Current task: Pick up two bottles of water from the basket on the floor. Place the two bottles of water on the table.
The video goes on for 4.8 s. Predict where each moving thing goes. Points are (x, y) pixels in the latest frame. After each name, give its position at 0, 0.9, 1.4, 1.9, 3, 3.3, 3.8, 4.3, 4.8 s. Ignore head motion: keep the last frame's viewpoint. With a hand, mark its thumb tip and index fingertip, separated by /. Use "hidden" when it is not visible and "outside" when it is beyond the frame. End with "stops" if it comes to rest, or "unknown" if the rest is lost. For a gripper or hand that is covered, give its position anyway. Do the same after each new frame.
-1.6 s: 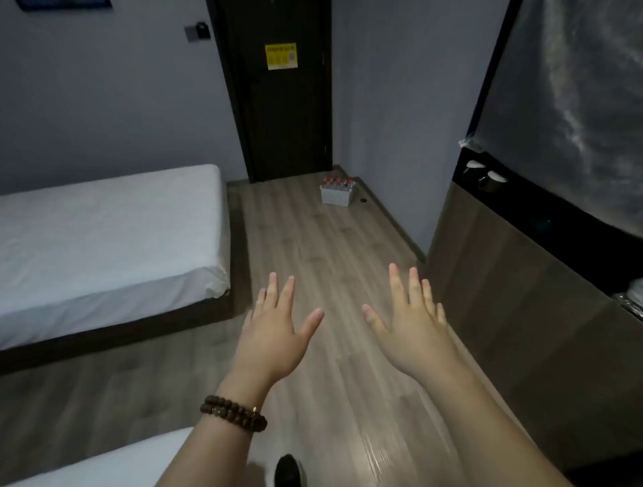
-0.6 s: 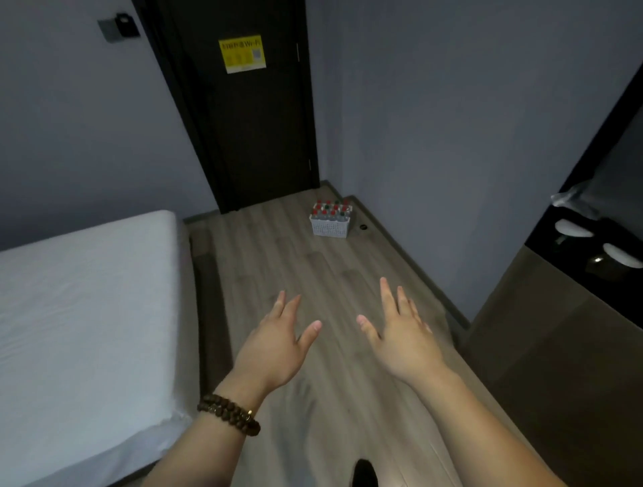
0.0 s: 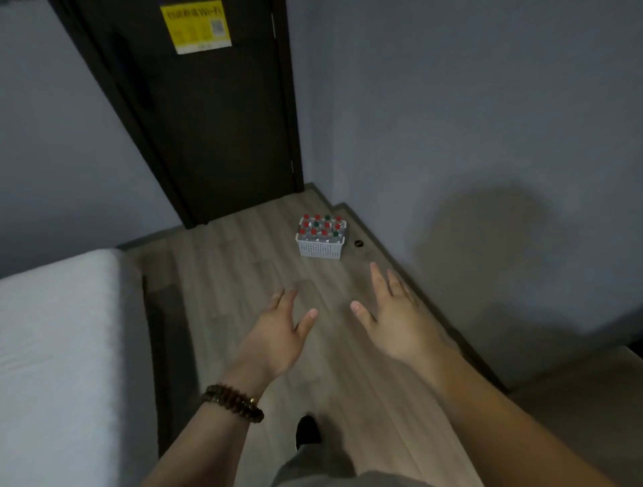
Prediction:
red-capped water bottle: (325, 239) (325, 239) (325, 239) (325, 239) (324, 239) (323, 228) (316, 169) (311, 109) (310, 94)
green-capped water bottle: (336, 240) (336, 240) (336, 240) (336, 240) (334, 240) (333, 228) (333, 167) (334, 108) (339, 96)
left hand: (313, 309)/(292, 284) (313, 166)/(307, 166) (311, 165)/(309, 167) (315, 192)/(312, 195) (322, 233)/(324, 232) (320, 226)/(321, 224) (315, 162)/(314, 162) (313, 94)/(311, 93) (309, 54)/(313, 72)
right hand: (355, 299)/(378, 258) (328, 163)/(338, 152) (327, 167)/(337, 164) (330, 194)/(338, 191) (336, 237)/(337, 237) (335, 225)/(336, 225) (333, 161)/(336, 161) (335, 93)/(337, 93) (343, 57)/(338, 75)

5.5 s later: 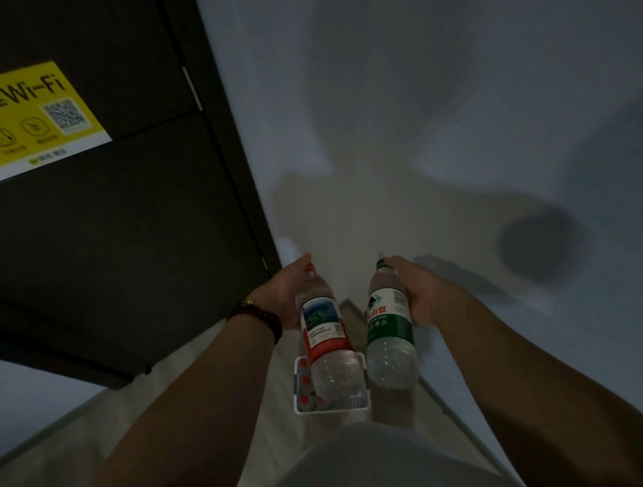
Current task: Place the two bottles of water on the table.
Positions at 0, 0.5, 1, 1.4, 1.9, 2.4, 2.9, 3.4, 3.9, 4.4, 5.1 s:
red-capped water bottle: (325, 329) (324, 328) (330, 329) (336, 328) (335, 323) (322, 290) (535, 386) hidden hidden hidden hidden
green-capped water bottle: (389, 323) (387, 327) (388, 330) (392, 326) (388, 328) (378, 300) outside hidden hidden hidden hidden
left hand: (312, 260)/(314, 284) (334, 276)/(337, 296) (348, 298)/(344, 305) (351, 300)/(350, 311) (347, 293)/(350, 311) (327, 269)/(332, 289) (586, 394)/(549, 400) unknown
right hand: (379, 261)/(378, 286) (379, 275)/(379, 293) (371, 295)/(372, 309) (378, 299)/(376, 316) (373, 283)/(375, 320) (381, 275)/(368, 298) outside unknown

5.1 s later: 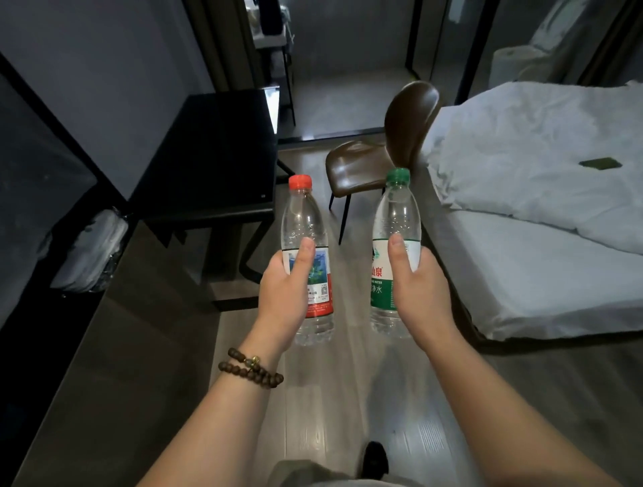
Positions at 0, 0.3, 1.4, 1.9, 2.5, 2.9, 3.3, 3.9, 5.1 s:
red-capped water bottle: (307, 262) (310, 196) (287, 68) (230, 71) (188, 81) (202, 70) (230, 47) (234, 45) (229, 76)
green-capped water bottle: (395, 255) (377, 190) (316, 66) (253, 66) (201, 74) (208, 65) (231, 45) (237, 44) (232, 73)
left hand: (309, 239)/(313, 256) (308, 179)/(312, 193) (287, 54)/(289, 77) (227, 63)/(231, 82) (181, 75)/(186, 96) (194, 67)/(197, 86) (223, 45)/(224, 61) (236, 49)/(229, 54) (236, 80)/(225, 82)
right hand: (397, 234)/(390, 258) (374, 164)/(371, 190) (313, 49)/(315, 69) (248, 56)/(252, 70) (195, 69)/(200, 81) (203, 64)/(206, 75) (226, 43)/(228, 53) (238, 47)/(233, 54) (238, 75)/(228, 76)

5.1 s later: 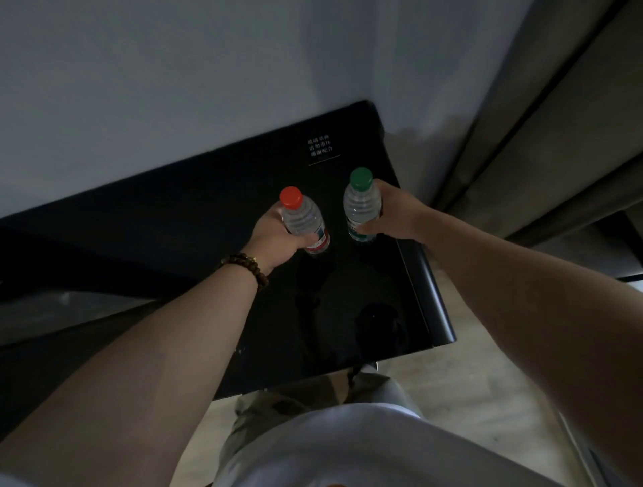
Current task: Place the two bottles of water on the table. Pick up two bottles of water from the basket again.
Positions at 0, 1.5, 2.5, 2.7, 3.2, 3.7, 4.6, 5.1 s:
red-capped water bottle: (305, 222) (202, 260) hidden hidden hidden hidden hidden hidden
green-capped water bottle: (362, 206) (243, 268) hidden hidden hidden hidden hidden hidden
left hand: (316, 240)/(304, 209) (14, 329)/outside outside outside outside outside outside outside
right hand: (358, 230)/(362, 196) (89, 283)/(40, 182) outside outside outside outside outside outside

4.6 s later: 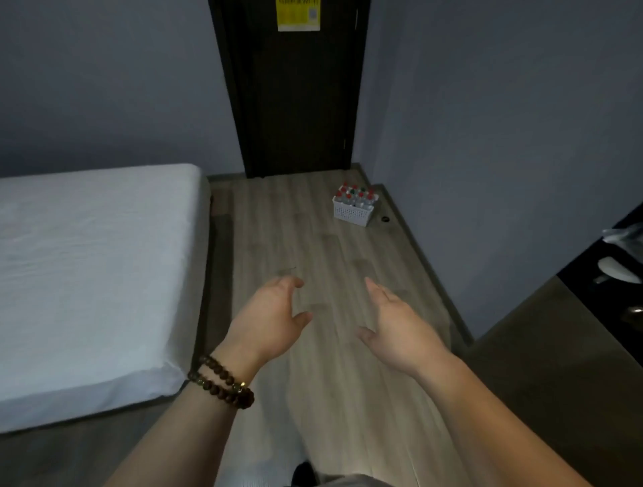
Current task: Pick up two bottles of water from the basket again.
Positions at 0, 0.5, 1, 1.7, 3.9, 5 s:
red-capped water bottle: hidden (339, 199) (339, 199) (339, 199) (340, 198) (351, 110)
red-capped water bottle: hidden (348, 200) (348, 200) (348, 200) (348, 198) (368, 106)
left hand: (312, 308)/(301, 275) (305, 204)/(303, 190) (292, 139)/(289, 132) (327, 112)/(329, 108) (338, 200)/(342, 200) (349, 112)/(353, 111)
right hand: (356, 323)/(370, 269) (332, 215)/(347, 191) (318, 147)/(328, 128) (343, 118)/(352, 109) (345, 200)/(346, 198) (366, 108)/(369, 107)

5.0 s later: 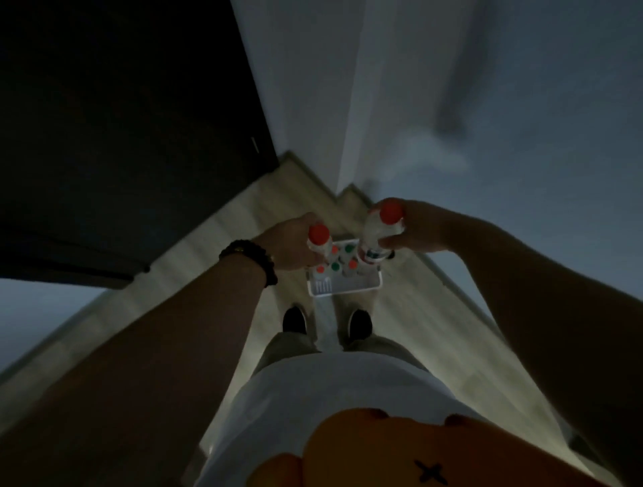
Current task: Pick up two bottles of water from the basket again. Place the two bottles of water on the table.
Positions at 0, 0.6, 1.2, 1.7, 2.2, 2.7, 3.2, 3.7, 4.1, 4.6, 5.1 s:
red-capped water bottle: (320, 244) (311, 171) (340, 168) (353, 135) (362, 114) (384, 66) outside outside outside outside hidden
red-capped water bottle: (380, 234) (401, 152) (431, 173) (448, 144) (456, 121) (474, 84) outside outside (566, 20) outside hidden
left hand: (325, 261)/(323, 233) (310, 90)/(324, 121) (362, 116)/(348, 135) (380, 76)/(368, 112) (401, 83)/(373, 102) (416, 66)/(404, 74) outside outside outside outside unknown
right hand: (380, 246)/(372, 213) (426, 93)/(413, 105) (424, 130)/(413, 150) (446, 106)/(431, 123) (459, 78)/(434, 114) (491, 45)/(448, 91) outside outside outside/(519, 61) outside unknown

